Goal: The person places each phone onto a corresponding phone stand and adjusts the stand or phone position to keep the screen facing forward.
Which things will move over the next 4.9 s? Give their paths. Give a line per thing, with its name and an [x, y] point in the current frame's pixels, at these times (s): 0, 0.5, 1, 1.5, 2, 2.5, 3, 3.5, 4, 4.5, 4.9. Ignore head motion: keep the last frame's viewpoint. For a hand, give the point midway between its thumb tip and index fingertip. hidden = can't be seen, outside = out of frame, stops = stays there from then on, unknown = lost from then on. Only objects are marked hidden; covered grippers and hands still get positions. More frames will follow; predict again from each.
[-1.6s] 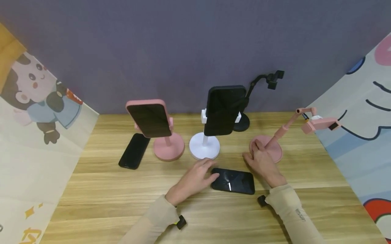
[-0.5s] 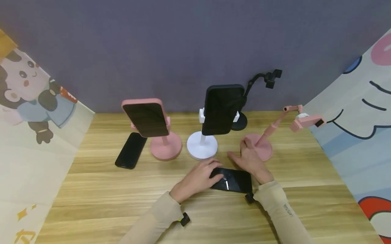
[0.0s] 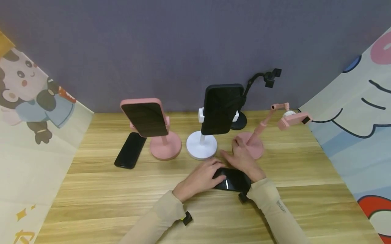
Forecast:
pink jointed-arm phone stand: [260, 129] [252, 128] [252, 128] [252, 128] [252, 128] [252, 127] [250, 127] [245, 127] stops
left hand: [228, 172] [229, 173] [234, 170] [240, 165] [245, 167] [246, 167] [241, 166] [236, 164] [236, 164] [234, 167] [228, 171]
right hand: [229, 148] [223, 148] [225, 147] [262, 134] [307, 113] [296, 112] [290, 114] [282, 113] [281, 113] [275, 115] [262, 128]

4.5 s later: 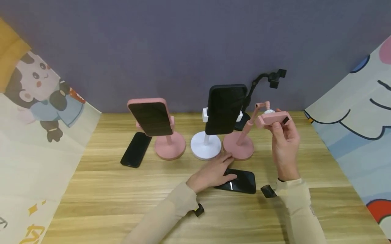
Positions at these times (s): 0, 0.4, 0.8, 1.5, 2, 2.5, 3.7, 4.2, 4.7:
black smartphone: [236, 182] [236, 182] [236, 182] [236, 182] [227, 177] [225, 178] [221, 171] [221, 163] [217, 158]
left hand: [238, 167] [231, 171] [223, 173] [213, 176] [208, 178] [206, 181] [211, 183] [216, 177] [215, 173]
right hand: [279, 116] [265, 128] [246, 142] [223, 167] [220, 177] [219, 181] [215, 170] [217, 157] [219, 152]

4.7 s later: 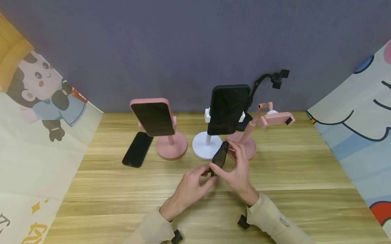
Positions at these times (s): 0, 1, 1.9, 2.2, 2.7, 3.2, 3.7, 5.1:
pink jointed-arm phone stand: [250, 127] [250, 127] [250, 127] [250, 127] [250, 127] [250, 127] [250, 127] [255, 116]
black smartphone: [219, 159] [218, 158] [220, 157] [224, 159] [241, 156] [255, 156] [274, 149] [289, 129]
left hand: [217, 173] [214, 172] [213, 174] [218, 171] [234, 167] [245, 159] [263, 141] [273, 121]
right hand: [221, 152] [221, 152] [221, 153] [225, 155] [244, 151] [261, 149] [282, 143] [299, 121]

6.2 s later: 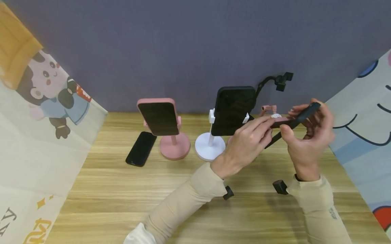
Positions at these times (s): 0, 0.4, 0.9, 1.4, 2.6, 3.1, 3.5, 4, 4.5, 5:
pink jointed-arm phone stand: [260, 117] [261, 116] [260, 116] [261, 116] [262, 116] [262, 116] [261, 115] [262, 116] [253, 130] [253, 130]
black smartphone: [295, 122] [298, 120] [298, 118] [296, 117] [293, 118] [293, 117] [293, 114] [293, 115] stops
left hand: [276, 124] [275, 124] [274, 125] [272, 127] [273, 127] [274, 126] [276, 125] [277, 128] [268, 142] [258, 157]
right hand: [300, 112] [302, 113] [301, 110] [300, 106] [300, 107] [298, 106] [297, 98] [298, 97] [303, 102] [302, 110]

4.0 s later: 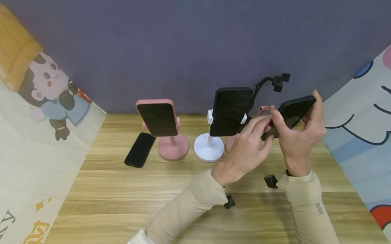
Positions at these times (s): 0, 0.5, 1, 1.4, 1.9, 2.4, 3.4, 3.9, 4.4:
pink jointed-arm phone stand: [259, 116] [251, 130] stops
left hand: [274, 127] [265, 141] [257, 157] [247, 163] [235, 169] [225, 172] [213, 178] [214, 179] [216, 181]
right hand: [294, 97] [299, 102] [298, 109] [298, 117] [300, 121] [288, 128] [254, 132] unknown

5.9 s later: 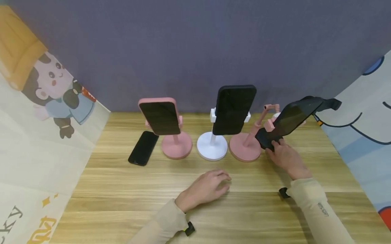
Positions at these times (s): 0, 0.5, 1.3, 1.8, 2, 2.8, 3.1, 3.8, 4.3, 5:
black jointed-arm phone stand: [267, 139] [268, 140] [268, 139] [271, 141] [271, 141] [272, 141] [273, 141] [277, 143] stops
black smartphone: [144, 148] [144, 148] [144, 148] [144, 148] [144, 148] [144, 148] [145, 146] [145, 148] [147, 155] [149, 166]
left hand: [232, 185] [234, 186] [205, 177] [188, 177] [181, 173] [152, 156] [145, 154] [144, 157] [145, 166] [147, 178]
right hand: [274, 146] [276, 149] [272, 147] [272, 148] [273, 148] [276, 152] [273, 154] [260, 158] [250, 161] [245, 163]

